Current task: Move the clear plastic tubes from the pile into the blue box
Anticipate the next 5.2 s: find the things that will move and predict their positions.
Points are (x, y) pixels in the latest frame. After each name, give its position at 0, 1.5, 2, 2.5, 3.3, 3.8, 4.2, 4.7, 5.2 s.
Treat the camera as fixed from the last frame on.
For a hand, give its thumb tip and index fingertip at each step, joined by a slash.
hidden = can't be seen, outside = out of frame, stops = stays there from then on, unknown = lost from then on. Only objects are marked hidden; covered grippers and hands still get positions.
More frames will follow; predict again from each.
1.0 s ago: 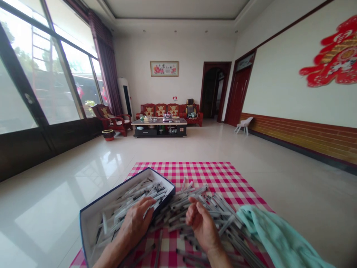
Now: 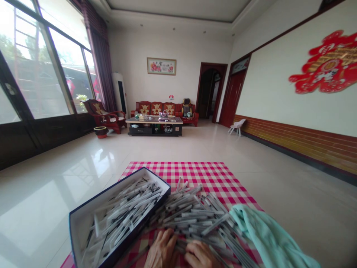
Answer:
left hand: (174, 248)/(181, 239) (186, 235)/(187, 231) (181, 234)/(180, 226) (177, 228)/(178, 243) (178, 231)/(179, 239) (175, 228)/(175, 230) (149, 212)/(149, 209) (171, 225)/(173, 219) (174, 227)/(176, 234)
right hand: (189, 255)/(184, 260) (202, 216)/(202, 209) (192, 224)/(190, 221) (189, 225)/(189, 222) (190, 226)/(189, 222) (193, 222)/(192, 219) stops

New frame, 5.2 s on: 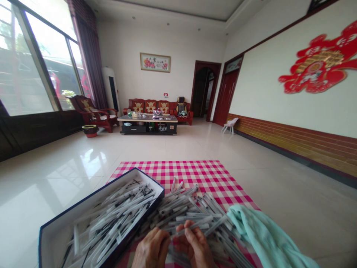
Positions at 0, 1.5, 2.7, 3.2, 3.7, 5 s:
clear plastic pen tube: (192, 226) (173, 236) (190, 228) (190, 227) (172, 250) hidden
left hand: (168, 236)/(170, 244) (161, 232)/(165, 228) unknown
right hand: (187, 229)/(186, 225) (185, 238)/(175, 231) (186, 229)/(182, 240) (186, 226)/(183, 238) (199, 221)/(194, 229) (185, 233)/(178, 227)

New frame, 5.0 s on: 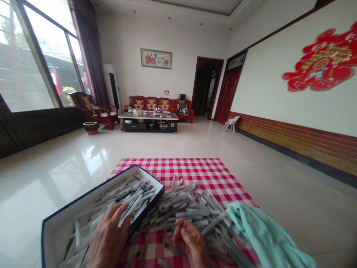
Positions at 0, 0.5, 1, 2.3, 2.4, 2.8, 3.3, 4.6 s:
left hand: (129, 214)/(129, 206) (159, 266)/(168, 262) unknown
right hand: (184, 229)/(177, 223) (187, 226)/(181, 224) (196, 220)/(190, 218) (184, 233)/(178, 226) (182, 232)/(177, 227) (181, 227)/(179, 230) (181, 229)/(179, 229) (181, 229)/(180, 225)

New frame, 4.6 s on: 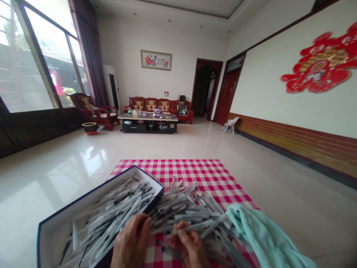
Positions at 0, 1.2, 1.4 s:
left hand: (149, 221)/(149, 222) (158, 228)/(160, 236) (146, 220)/(146, 224)

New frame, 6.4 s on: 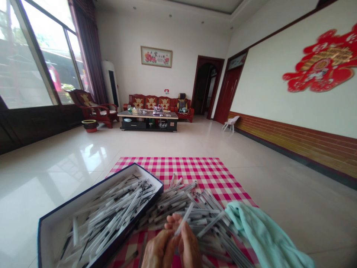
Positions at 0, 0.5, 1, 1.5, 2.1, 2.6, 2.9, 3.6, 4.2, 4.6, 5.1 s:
clear plastic pen tube: (184, 220) (133, 206) stops
clear plastic pen tube: (128, 262) (128, 262) (127, 261) (141, 247) (173, 236) (190, 226) (192, 227) (191, 224) (189, 225) stops
left hand: (178, 235)/(180, 240) (122, 211)/(123, 204) (118, 262)/(125, 266) (139, 246)/(142, 251) (160, 215)/(156, 208) (169, 232)/(170, 225) (171, 232)/(173, 227) (167, 231)/(169, 240) (166, 233)/(168, 236) (165, 232)/(166, 243) (165, 232)/(166, 244)
right hand: (185, 223)/(174, 217) (188, 223)/(183, 218) (173, 240)/(170, 232) unknown

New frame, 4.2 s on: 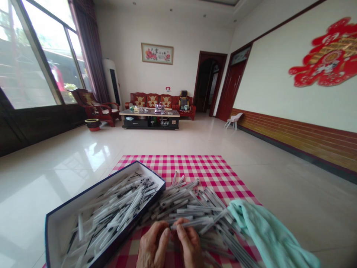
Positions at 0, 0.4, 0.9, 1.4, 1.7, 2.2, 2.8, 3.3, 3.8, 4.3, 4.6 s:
left hand: (169, 230)/(171, 233) (167, 228)/(169, 240) (168, 228)/(169, 240) (170, 231)/(171, 234) (165, 226)/(164, 243) (164, 224)/(165, 224) (141, 213)/(141, 207) (143, 214)/(146, 206) (166, 229)/(171, 229) (123, 210)/(125, 210) (120, 210)/(122, 209)
right hand: (180, 226)/(176, 225) (179, 227)/(176, 226) (178, 228)/(175, 227) (179, 227)/(175, 225) (179, 227)/(176, 225) (184, 222)/(182, 218) (186, 221)/(184, 218) (184, 222)/(182, 219) stops

